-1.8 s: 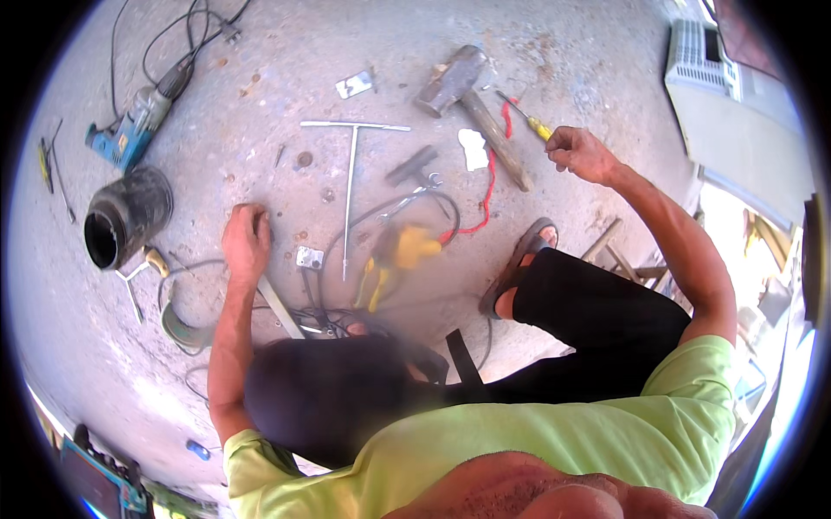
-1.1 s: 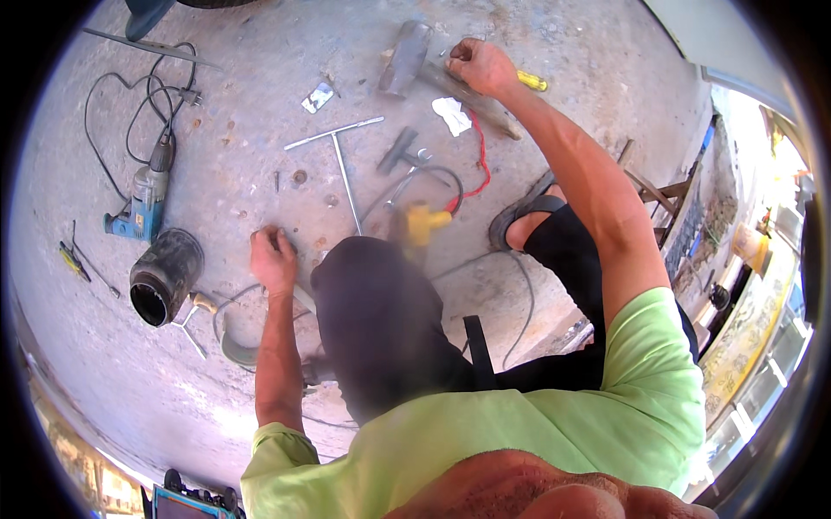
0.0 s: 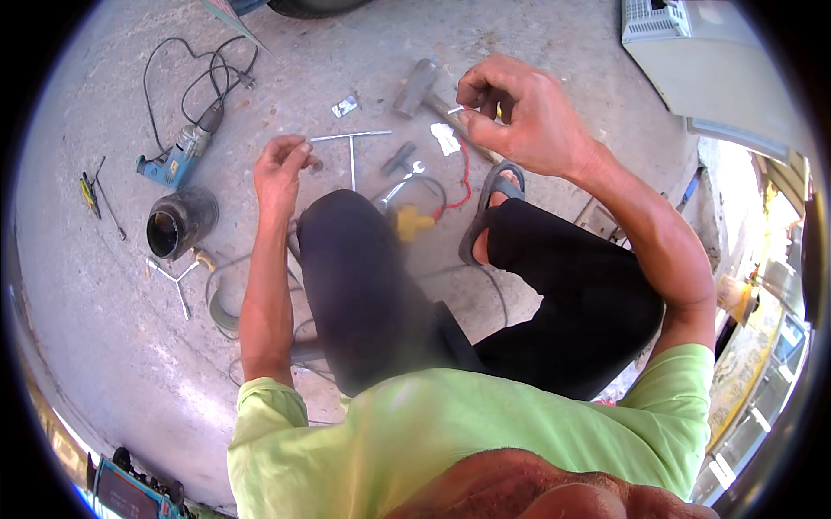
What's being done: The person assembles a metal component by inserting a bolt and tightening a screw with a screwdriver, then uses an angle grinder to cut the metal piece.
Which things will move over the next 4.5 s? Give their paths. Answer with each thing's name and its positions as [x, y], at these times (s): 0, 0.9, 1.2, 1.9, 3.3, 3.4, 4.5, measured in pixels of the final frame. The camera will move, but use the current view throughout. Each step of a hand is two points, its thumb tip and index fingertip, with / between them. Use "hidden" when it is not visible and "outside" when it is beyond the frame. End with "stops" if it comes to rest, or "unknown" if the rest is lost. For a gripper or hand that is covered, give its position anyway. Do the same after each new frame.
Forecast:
small silver bolt: [457, 109] [497, 137] [493, 146] [496, 145] [495, 141] [496, 142] [486, 144]
small metal nut: hidden [470, 122] [482, 137] [489, 141] [490, 140] [491, 142] [482, 144]
left hand: [306, 149]/[303, 143] [457, 132]/[467, 111] [465, 142]/[480, 125] [481, 145]/[485, 131] [481, 149]/[482, 130] [482, 150]/[483, 132] [473, 146]/[476, 133]
right hand: [475, 114]/[472, 97] [512, 155]/[519, 134] [507, 164]/[515, 146] [501, 163]/[517, 154] [508, 147]/[510, 144] [508, 148]/[509, 148] [496, 149]/[496, 168]

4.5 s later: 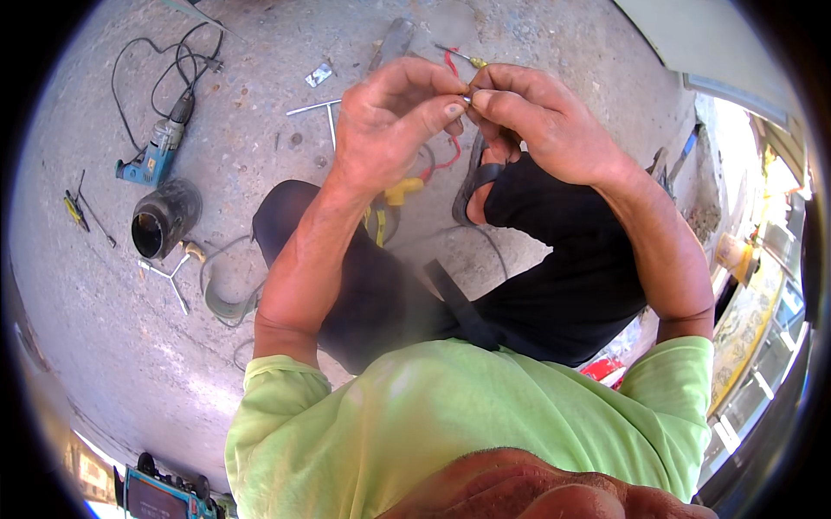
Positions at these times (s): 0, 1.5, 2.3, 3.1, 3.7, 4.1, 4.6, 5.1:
small silver bolt: [467, 100] hidden [395, 186] [383, 189] [383, 189] [380, 192] [362, 201] [318, 228]
small metal nut: [464, 100] hidden hidden hidden hidden hidden hidden [319, 237]
claw hammer with silver handle: hidden [290, 270] [290, 270] [292, 274] [276, 286] stops
left hand: [452, 104]/[455, 89] [281, 194]/[278, 184] [314, 234]/[308, 234] [294, 256]/[278, 256] [272, 261]/[255, 264] [338, 271]/[333, 269] [333, 270]/[328, 268] [311, 246]/[307, 237]
right hand: [479, 105]/[481, 126] [416, 176]/[416, 168] [398, 184]/[399, 176] [386, 190]/[387, 180] [386, 188]/[384, 178] [384, 193]/[382, 182] [368, 199]/[365, 190] [324, 231]/[322, 219]

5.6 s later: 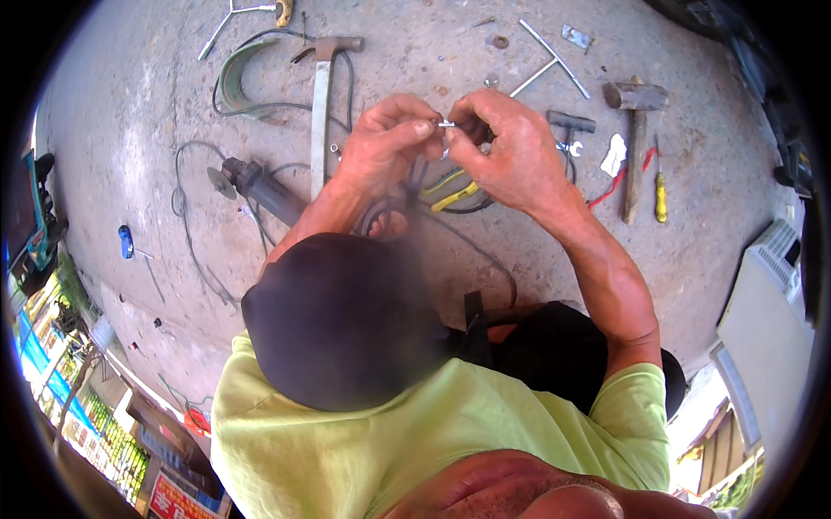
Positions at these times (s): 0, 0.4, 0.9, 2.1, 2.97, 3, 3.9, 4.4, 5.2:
small silver bolt: [448, 125] [450, 124] [450, 132] [441, 140] [439, 135] [439, 135] [426, 132] [434, 134] [430, 128]
small metal nut: [439, 125] [442, 125] [442, 132] [434, 141] [434, 136] [433, 136] [422, 133] stops
left hand: [421, 126]/[430, 115] [434, 129]/[431, 115] [435, 143]/[437, 122] [427, 143]/[431, 133] [427, 143]/[431, 131] [427, 143]/[431, 131] [414, 137]/[418, 125] [423, 140]/[430, 128] [420, 133]/[424, 121]
right hand: [456, 136]/[462, 123] [458, 136]/[466, 125] [457, 142]/[464, 129] [448, 146]/[454, 134] [444, 141]/[450, 131] [444, 141]/[450, 131] [435, 138]/[441, 136] [441, 130]/[440, 153] [442, 122]/[438, 141]

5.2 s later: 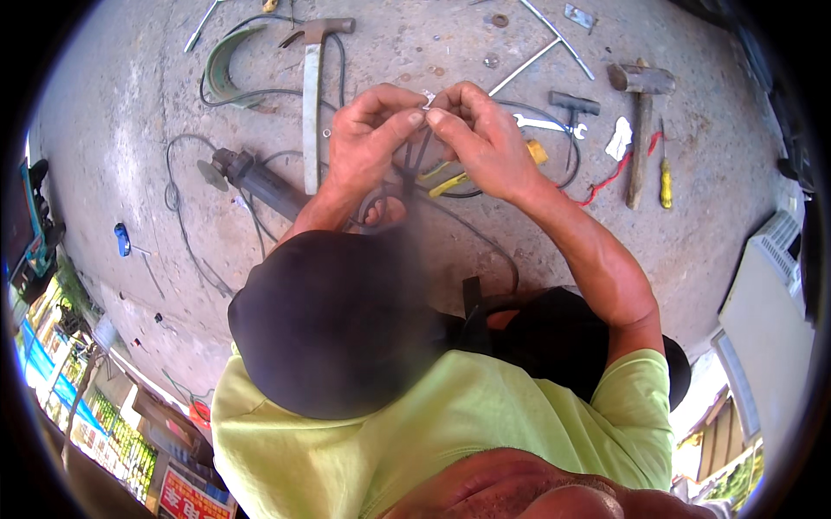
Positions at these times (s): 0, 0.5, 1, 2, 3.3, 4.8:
small silver bolt: [426, 109] [428, 112] [433, 114] [451, 145] [453, 117] [436, 89]
small metal nut: [422, 110] [425, 114] [429, 115] [446, 145] hidden hidden
metal plate bracket with black forked arm: [415, 145] [415, 145] [415, 145] [415, 145] [424, 116] [413, 96]
left hand: [415, 115]/[419, 102] [419, 123]/[419, 111] [421, 123]/[421, 114] [440, 147]/[442, 149] [421, 140]/[413, 135] [382, 108]/[408, 104]
right hand: [438, 103]/[434, 123] [437, 114]/[442, 134] [445, 108]/[438, 134] [458, 151]/[464, 143] [457, 122]/[461, 113] [439, 98]/[441, 88]

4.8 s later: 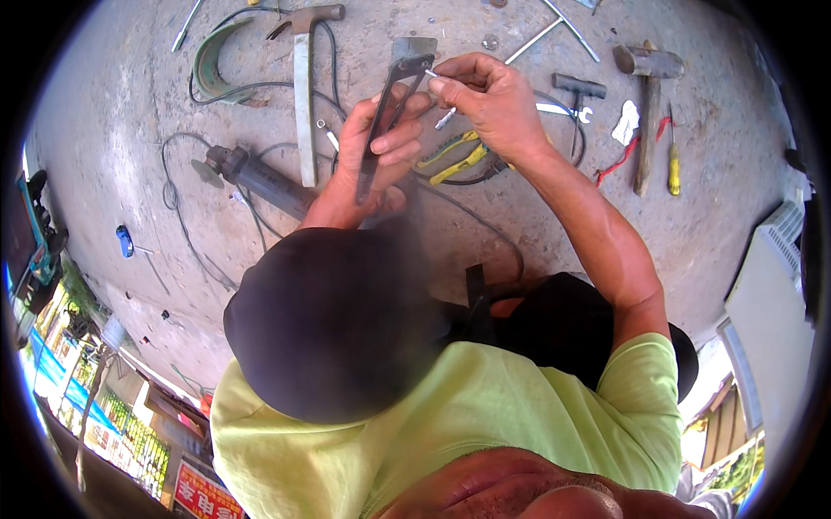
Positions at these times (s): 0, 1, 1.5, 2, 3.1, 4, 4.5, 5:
small silver bolt: [431, 74] [447, 88] [459, 108] hidden hidden hidden hidden hidden
metal plate bracket with black forked arm: [400, 88] [431, 85] [426, 82] [516, 75] [469, 98] [461, 106] [457, 101] [456, 102]
left hand: [375, 97]/[402, 92] [412, 101]/[416, 97] [408, 111]/[425, 107] [437, 111]/[441, 107] [446, 97]/[443, 86] [438, 103]/[441, 89] [433, 101]/[429, 88] [427, 102]/[431, 89]
right hand: [435, 84]/[437, 73] [457, 78]/[444, 70] [409, 121]/[438, 64] [506, 67]/[505, 65] [460, 100]/[469, 87] [447, 108]/[448, 101] [444, 105]/[441, 96] [444, 105]/[439, 94]

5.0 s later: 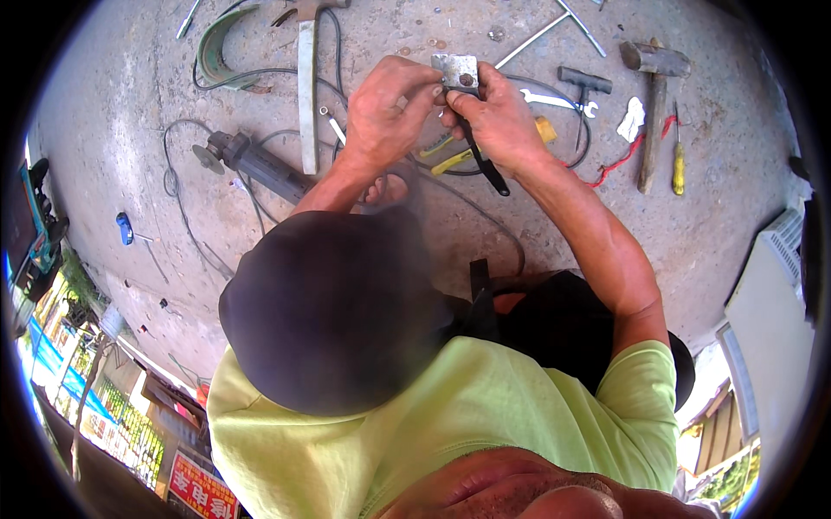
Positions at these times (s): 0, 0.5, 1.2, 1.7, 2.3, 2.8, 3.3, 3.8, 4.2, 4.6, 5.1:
metal plate bracket with black forked arm: [461, 90] [459, 89] [455, 89] [463, 87] [462, 90] [445, 83] [447, 87] [508, 67] [543, 72] [519, 91] [519, 83]
left hand: [432, 89]/[437, 76] [429, 89]/[433, 76] [434, 90]/[433, 75] [437, 89]/[437, 72] [442, 88]/[438, 75] [427, 77]/[426, 66] [429, 70]/[443, 62] [408, 45]/[411, 36] [406, 83]/[410, 75] [452, 86]/[453, 73] [510, 108]/[503, 68]
right hand: [449, 94]/[445, 82] [447, 94]/[443, 84] [445, 96]/[441, 85] [450, 92]/[446, 81] [450, 94]/[446, 86] [443, 105]/[454, 68] [446, 118]/[466, 66] [511, 70]/[502, 54] [550, 64]/[531, 59] [525, 86]/[510, 77] [516, 100]/[520, 81]

